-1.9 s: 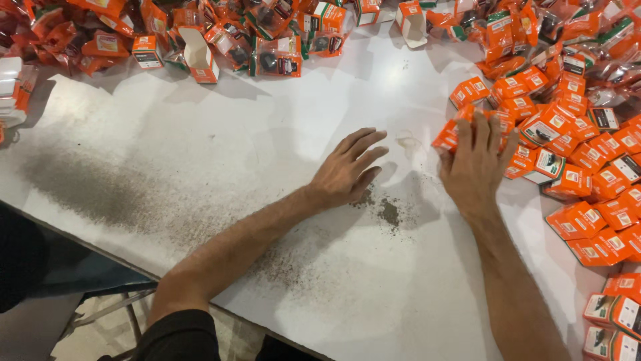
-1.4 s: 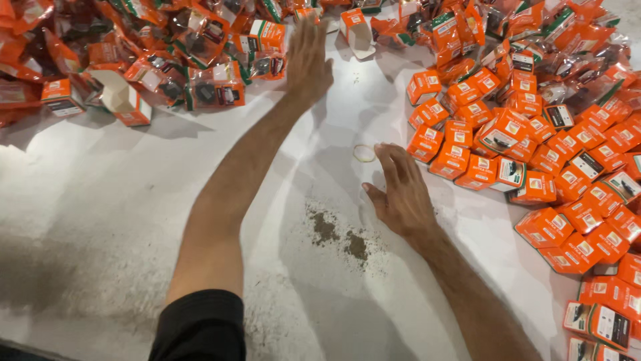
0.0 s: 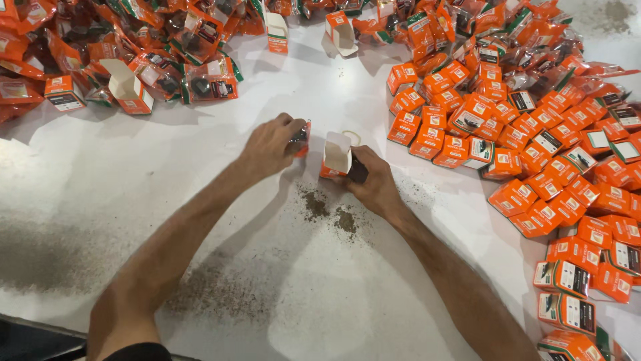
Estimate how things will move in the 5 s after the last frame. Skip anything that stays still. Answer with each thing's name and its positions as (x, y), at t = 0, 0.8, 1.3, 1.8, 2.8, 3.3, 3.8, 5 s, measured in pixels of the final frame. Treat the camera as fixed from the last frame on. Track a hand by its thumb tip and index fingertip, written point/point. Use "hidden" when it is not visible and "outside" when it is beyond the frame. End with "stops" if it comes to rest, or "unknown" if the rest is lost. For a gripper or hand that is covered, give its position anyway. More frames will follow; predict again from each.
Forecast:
small orange carton: (337, 163) (350, 170) (339, 168) (335, 163) (334, 167) (337, 170) (343, 169) (412, 126)
orange and clear plastic packet with black part: (299, 138) (337, 153) (335, 154) (333, 160) hidden hidden hidden hidden
left hand: (301, 142)/(304, 121) (342, 166)/(342, 158) (333, 165)/(327, 150) (335, 165)/(338, 146) (327, 151)/(333, 154) (335, 177)/(344, 157) (334, 184)/(339, 175) (348, 42)/(319, 19)
right hand: (336, 179)/(345, 151) (342, 184)/(340, 155) (334, 186)/(340, 158) (342, 188)/(340, 154) (348, 186)/(336, 157) (343, 189)/(353, 162) (347, 190)/(355, 158) (348, 175)/(357, 135)

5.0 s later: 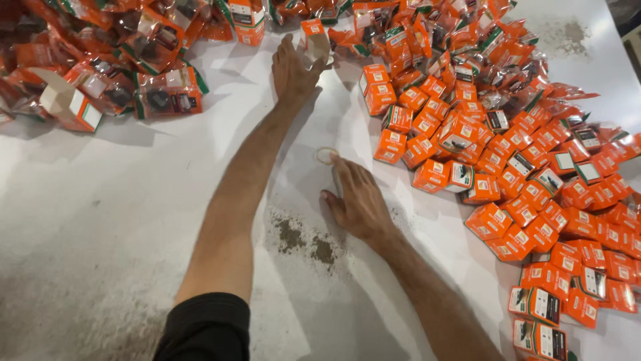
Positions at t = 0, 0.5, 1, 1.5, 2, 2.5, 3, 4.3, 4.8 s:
small orange carton: (316, 42) (346, 171) (312, 193) (315, 202) (320, 209) (308, 198) (304, 190) (306, 200) (310, 198)
orange and clear plastic packet with black part: (169, 93) (169, 93) (198, 117) (292, 201) (307, 193) (306, 190) (308, 186) hidden hidden
left hand: (323, 54)/(292, 28) (328, 160)/(340, 149) (191, 112)/(183, 85) (286, 198)/(285, 188) (304, 203)/(308, 180) (305, 185)/(302, 167) (308, 180)/(302, 172) (305, 183)/(311, 173) (306, 200)/(306, 192)
right hand: (324, 196)/(333, 155) (333, 186)/(356, 145) (309, 199)/(319, 169) (311, 211)/(318, 182) (304, 218)/(319, 177) (307, 212)/(323, 174) (319, 207)/(322, 171) (316, 211)/(319, 180) (313, 208)/(322, 180)

